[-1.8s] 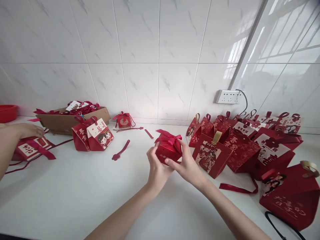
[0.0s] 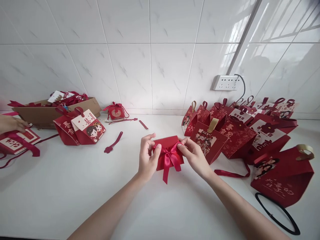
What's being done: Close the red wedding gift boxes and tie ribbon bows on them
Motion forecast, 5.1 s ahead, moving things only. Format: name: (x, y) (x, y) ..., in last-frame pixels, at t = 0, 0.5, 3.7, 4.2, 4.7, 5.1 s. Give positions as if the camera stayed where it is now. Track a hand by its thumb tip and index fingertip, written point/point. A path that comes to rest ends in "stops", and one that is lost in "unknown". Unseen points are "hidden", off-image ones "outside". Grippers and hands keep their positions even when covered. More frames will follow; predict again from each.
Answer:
red gift box with satin bow: (168, 153) (166, 147) (31, 155) (75, 138) (112, 123) (70, 132)
left hand: (158, 142)/(156, 148) (156, 139)/(154, 144) (44, 150)/(36, 151) unknown
right hand: (177, 141)/(182, 148) (180, 141)/(183, 147) (168, 164)/(165, 160) stops

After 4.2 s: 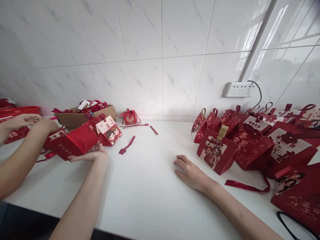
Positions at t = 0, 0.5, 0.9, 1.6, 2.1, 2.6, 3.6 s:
red gift box with satin bow: (99, 138) (129, 127) (96, 134) (99, 128) (96, 134) (170, 138) (182, 145)
right hand: (177, 170)/(173, 165) (177, 170)/(173, 166) (177, 170)/(173, 166) (177, 170)/(173, 166) (177, 170)/(173, 166) (175, 166)/(182, 144) (198, 147)/(191, 146)

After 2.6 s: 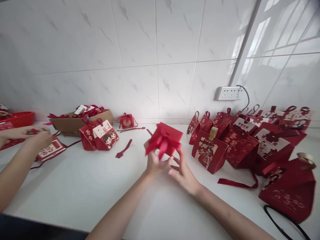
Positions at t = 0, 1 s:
red gift box with satin bow: (165, 141) (177, 147)
right hand: (170, 166)/(177, 145) (191, 148)/(184, 147)

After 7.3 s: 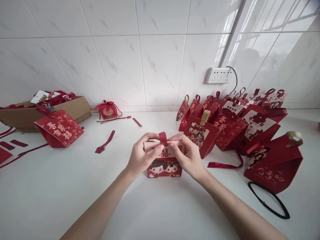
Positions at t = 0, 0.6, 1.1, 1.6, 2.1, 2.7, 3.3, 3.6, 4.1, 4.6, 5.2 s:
cartoon couple gift box with red loop: (165, 161) (166, 162) (167, 163) (166, 169) (167, 169) (167, 170) (168, 170) (168, 170) (168, 170) (171, 183) (166, 162)
left hand: (163, 146)/(162, 142) (166, 147)/(163, 145) (165, 149)/(166, 147) (168, 155)/(171, 153) (167, 153)/(171, 149) (170, 156)/(171, 156) (169, 154)/(166, 159) (168, 152)/(165, 156) (162, 150)/(166, 155) (170, 161)/(168, 154) (166, 149)/(162, 146)
right hand: (171, 143)/(169, 145) (170, 144)/(171, 147) (171, 146)/(168, 148) (175, 153)/(167, 153) (173, 152)/(168, 153) (172, 154)/(169, 151) (183, 144)/(179, 142) (171, 152)/(172, 150) (171, 154)/(172, 150) unknown

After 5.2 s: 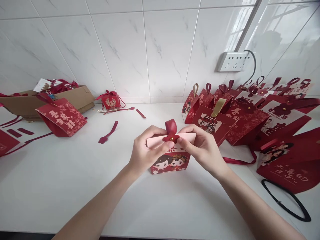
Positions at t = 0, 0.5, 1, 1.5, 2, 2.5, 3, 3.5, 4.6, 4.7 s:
cartoon couple gift box with red loop: (170, 154) (169, 170) (178, 174) stops
left hand: (172, 140)/(168, 136) (175, 147)/(174, 149) (184, 153)/(184, 159) (183, 152)/(179, 158) (180, 152)/(175, 157) (176, 149)/(174, 155) (175, 151)/(175, 155) (178, 151)/(175, 154) (180, 153)/(172, 158) (180, 153)/(172, 158)
right hand: (178, 138)/(178, 139) (175, 157)/(176, 141) (183, 148)/(188, 151) (187, 146)/(182, 138) (185, 141)/(182, 142) (183, 140)/(181, 146) (183, 141)/(181, 147) (182, 145)/(180, 144) (186, 143)/(188, 143) (187, 142)/(188, 142)

